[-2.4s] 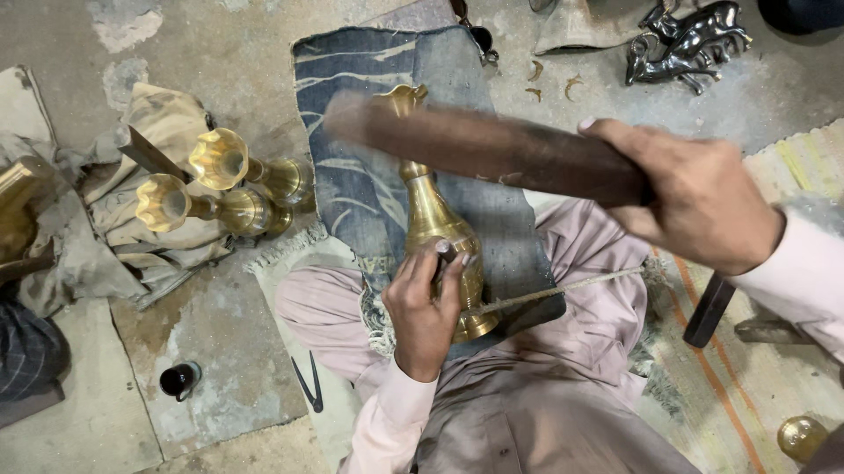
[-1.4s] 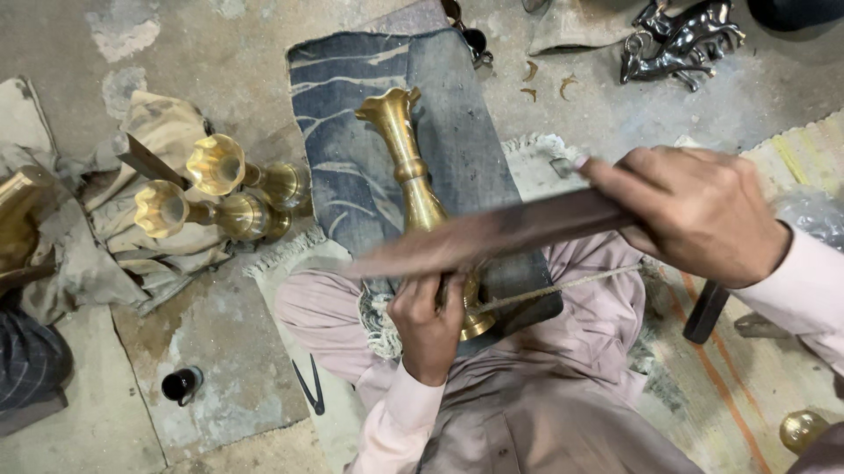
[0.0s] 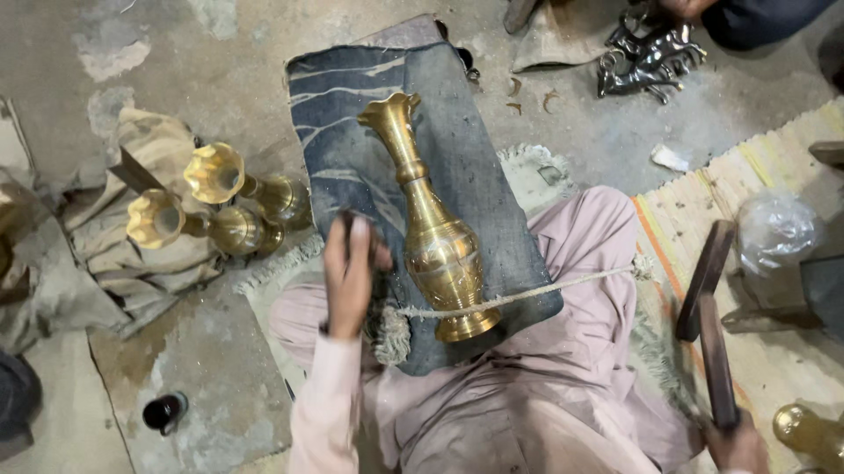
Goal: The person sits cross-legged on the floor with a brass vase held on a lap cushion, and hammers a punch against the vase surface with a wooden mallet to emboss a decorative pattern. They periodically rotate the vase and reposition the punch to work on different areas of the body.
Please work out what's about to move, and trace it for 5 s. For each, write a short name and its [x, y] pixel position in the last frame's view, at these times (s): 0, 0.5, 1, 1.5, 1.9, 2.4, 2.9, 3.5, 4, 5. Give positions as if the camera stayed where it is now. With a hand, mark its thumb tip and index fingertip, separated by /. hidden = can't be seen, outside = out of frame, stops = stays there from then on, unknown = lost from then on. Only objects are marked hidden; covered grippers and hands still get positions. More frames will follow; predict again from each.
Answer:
wooden mallet stick: [716, 366] [629, 236] [637, 156] [571, 234] [559, 219] stops
small metal punch: [347, 230] [385, 178] [398, 180] [414, 183] [472, 219] [474, 220] [466, 224] stops
left hand: [361, 222]/[371, 225] [426, 186]/[403, 175] [397, 189]/[395, 175] [425, 211]/[410, 161] [479, 235]/[463, 154] [316, 268]/[295, 262] [319, 268]/[312, 264] stops
right hand: [680, 394]/[723, 390] [608, 292]/[623, 281] [610, 233]/[621, 216] [587, 255]/[599, 229] [512, 241]/[496, 199] [487, 233]/[492, 209] [470, 235]/[477, 217] stops

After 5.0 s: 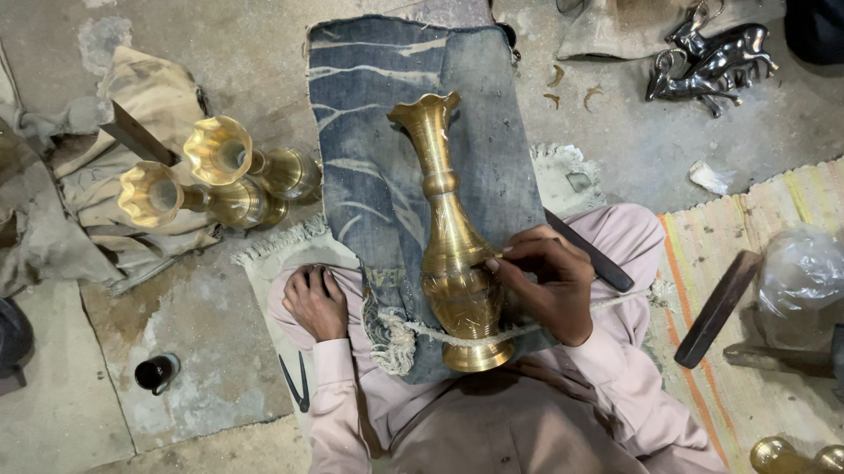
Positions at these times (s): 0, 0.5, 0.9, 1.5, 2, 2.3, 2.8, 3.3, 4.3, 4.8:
wooden mallet stick: [589, 250] [589, 250] [589, 250] [589, 250] [589, 250] [589, 250] [589, 250] [589, 250] [578, 228] [624, 98]
small metal punch: [492, 262] [495, 267] [498, 276] [498, 275] [505, 284] [506, 286] [506, 280] [490, 259] [458, 219] [463, 218]
left hand: [327, 266]/[319, 261] [328, 265]/[320, 260] [327, 266]/[321, 260] [329, 266]/[322, 260] [329, 267]/[322, 261] [330, 266]/[322, 261] [352, 273]/[348, 258] [493, 308]/[495, 263] [476, 242]/[468, 208] [479, 237]/[469, 202]
right hand: [496, 266]/[508, 255] [496, 274]/[508, 265] [500, 283]/[512, 273] [505, 288]/[515, 278] [504, 296]/[516, 286] [504, 296]/[519, 286] [518, 299]/[521, 278] [493, 371]/[488, 265] [578, 231]/[579, 214] [665, 185]/[688, 98]

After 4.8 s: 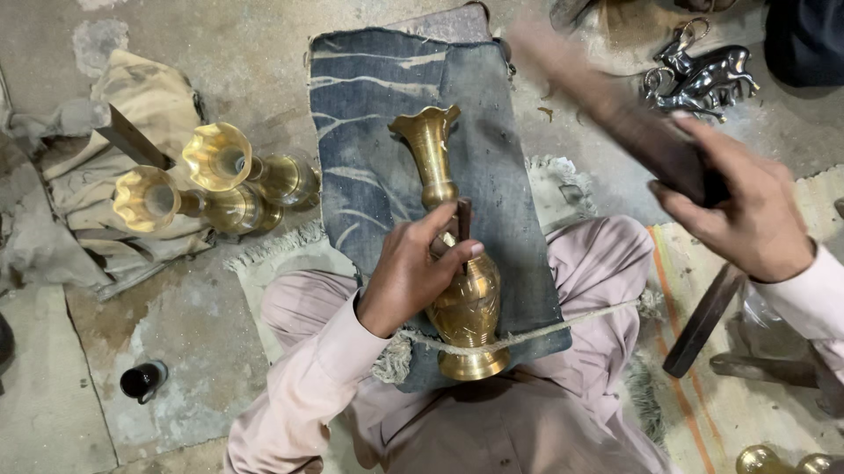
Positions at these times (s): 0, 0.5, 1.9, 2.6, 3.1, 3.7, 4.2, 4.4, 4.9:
wooden mallet stick: [620, 116] [592, 184] [633, 199] [632, 302] [623, 300] [666, 314] [679, 307] [682, 301] [619, 308]
small metal punch: [464, 228] [475, 232] [501, 240] [519, 280] [536, 261] [524, 281] [524, 274] [523, 274] [517, 279]
left hand: [479, 247]/[469, 212] [485, 254]/[486, 219] [496, 272]/[510, 244] [487, 298]/[525, 286] [510, 288]/[556, 262] [495, 297]/[552, 290] [496, 293]/[553, 274] [494, 290]/[550, 274] [486, 295]/[540, 287]
right hand: [658, 199]/[680, 117] [643, 227]/[633, 153] [626, 270]/[653, 209] [612, 326]/[648, 297] [622, 331]/[663, 304] [640, 326]/[704, 315] [616, 320]/[694, 307] [630, 318]/[701, 298] [610, 320]/[652, 299]

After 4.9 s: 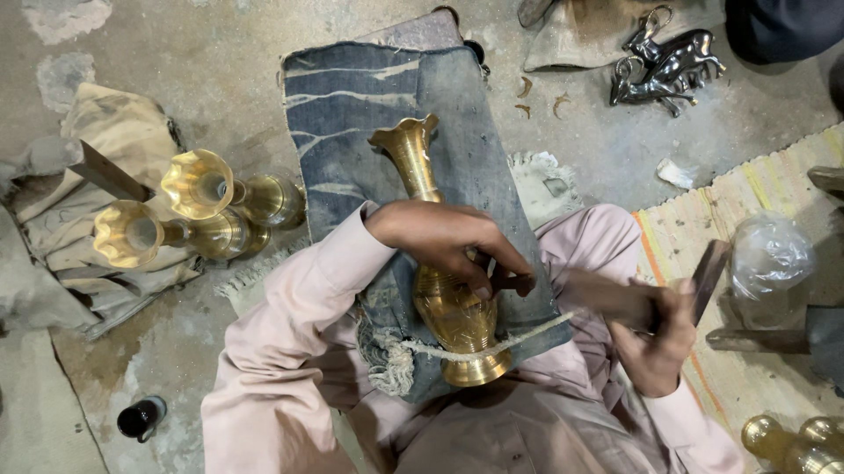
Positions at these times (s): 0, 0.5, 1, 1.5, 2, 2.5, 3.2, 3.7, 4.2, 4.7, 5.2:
wooden mallet stick: [613, 299] [650, 221] [561, 207] [490, 125] [492, 194] [539, 166] [526, 171] [540, 181] [693, 225] [638, 274] [686, 285]
small metal punch: [512, 282] [500, 261] [467, 243] [437, 250] [422, 261] [450, 241] [448, 243] [442, 240] [493, 239] [529, 273] [530, 279]
left hand: [482, 300]/[534, 287] [489, 288]/[520, 252] [472, 269]/[474, 232] [452, 265]/[439, 225] [445, 267]/[425, 240] [466, 254]/[453, 210] [468, 256]/[450, 213] [461, 251]/[448, 218] [496, 274]/[513, 218] [503, 295]/[549, 267] [507, 297]/[560, 275]
right hand: [606, 311]/[645, 287] [598, 283]/[635, 233] [598, 242]/[595, 170] [560, 200]/[517, 121] [577, 190]/[511, 138] [638, 196]/[589, 125] [619, 199]/[571, 139] [639, 207]/[582, 144] [620, 333]/[621, 303] [576, 331]/[598, 299] [586, 318]/[617, 300]

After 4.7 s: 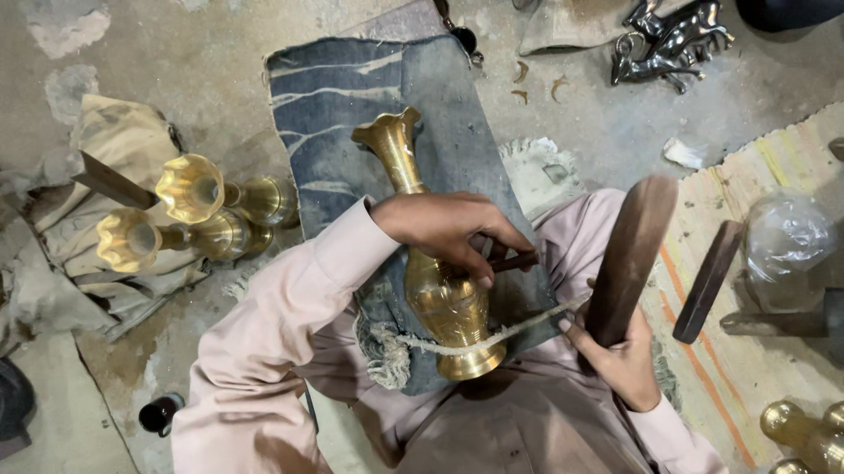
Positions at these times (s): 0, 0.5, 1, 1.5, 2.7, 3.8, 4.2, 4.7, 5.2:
wooden mallet stick: [630, 261] [678, 270] [614, 271] [607, 177] [548, 158] [570, 179] [586, 176] [570, 254] [683, 279]
small metal punch: [512, 263] [511, 270] [511, 261] [484, 238] [437, 240] [464, 237] [478, 242] [496, 256] [502, 286]
left hand: [486, 287]/[532, 257] [488, 289]/[542, 265] [487, 285]/[528, 254] [482, 268]/[498, 222] [457, 253]/[436, 219] [474, 262]/[462, 212] [481, 272]/[487, 222] [483, 286]/[513, 246] [473, 298]/[522, 280]
right hand: [569, 321]/[590, 287] [577, 307]/[608, 287] [581, 296]/[611, 255] [589, 261]/[597, 194] [611, 215]/[584, 135] [607, 245]/[606, 147] [595, 263]/[606, 174] [582, 293]/[610, 237] [584, 321]/[636, 294]

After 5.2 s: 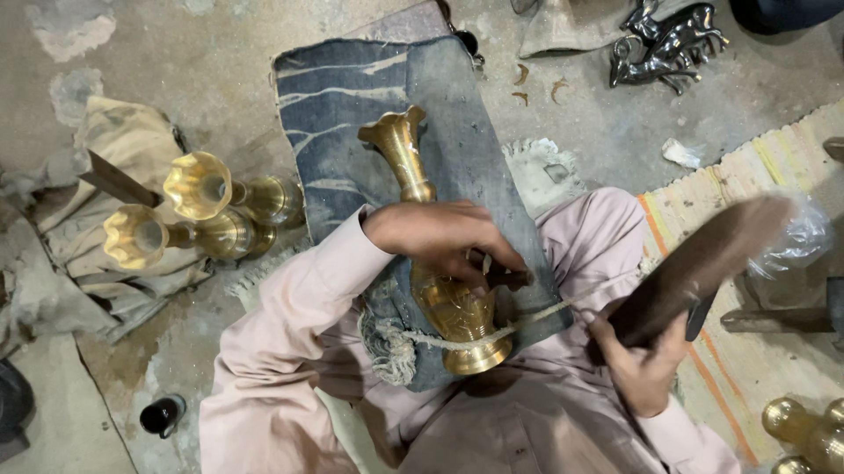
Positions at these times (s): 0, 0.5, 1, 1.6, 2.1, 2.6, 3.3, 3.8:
wooden mallet stick: [686, 270] [711, 294] [560, 328] [693, 389] [617, 244] [600, 185] [529, 198] [571, 158]
small metal punch: [509, 278] [507, 281] [486, 296] [486, 303] [437, 240] [432, 248] [443, 247] [467, 245]
left hand: [481, 290]/[529, 271] [483, 294]/[532, 280] [470, 307]/[510, 309] [486, 301]/[513, 309] [458, 263]/[451, 233] [456, 257]/[436, 228] [462, 260]/[439, 221] [477, 265]/[464, 227]
right hand: [589, 314]/[640, 286] [612, 306]/[645, 290] [587, 332]/[613, 302] [583, 315]/[648, 307] [620, 313]/[625, 252] [614, 281]/[612, 188] [614, 223]/[563, 137] [596, 255]/[576, 179]

